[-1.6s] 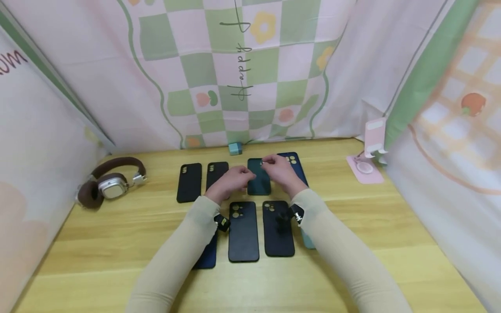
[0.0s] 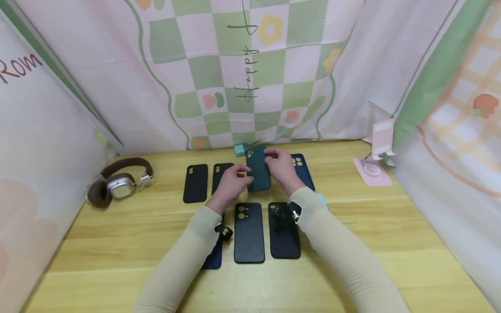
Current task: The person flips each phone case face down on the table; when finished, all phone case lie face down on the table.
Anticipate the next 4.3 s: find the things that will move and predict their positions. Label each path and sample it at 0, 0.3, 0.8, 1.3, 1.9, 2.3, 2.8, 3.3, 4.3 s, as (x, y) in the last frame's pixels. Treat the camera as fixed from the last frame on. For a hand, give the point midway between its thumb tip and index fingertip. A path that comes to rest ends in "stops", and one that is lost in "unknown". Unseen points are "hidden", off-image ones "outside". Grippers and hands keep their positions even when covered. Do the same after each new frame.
dark green phone case: (258, 168) (258, 176) (255, 180) (252, 172) (254, 174) stops
left hand: (264, 174) (261, 172) (263, 176) (258, 173) (258, 171) (260, 170) (282, 171) (305, 177) (307, 171)
right hand: (275, 155) (273, 157) (267, 160) (267, 158) (272, 163) (275, 167) (296, 157) (310, 159) (305, 148)

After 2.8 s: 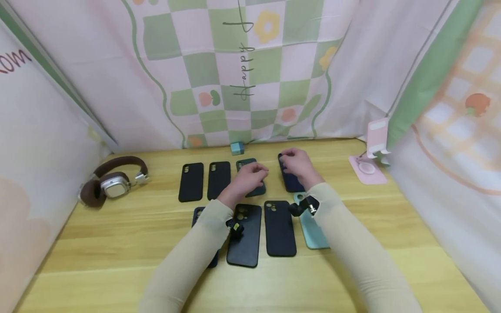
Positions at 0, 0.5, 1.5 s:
left hand: (279, 170) (301, 176) (303, 170)
right hand: (292, 156) (306, 158) (301, 146)

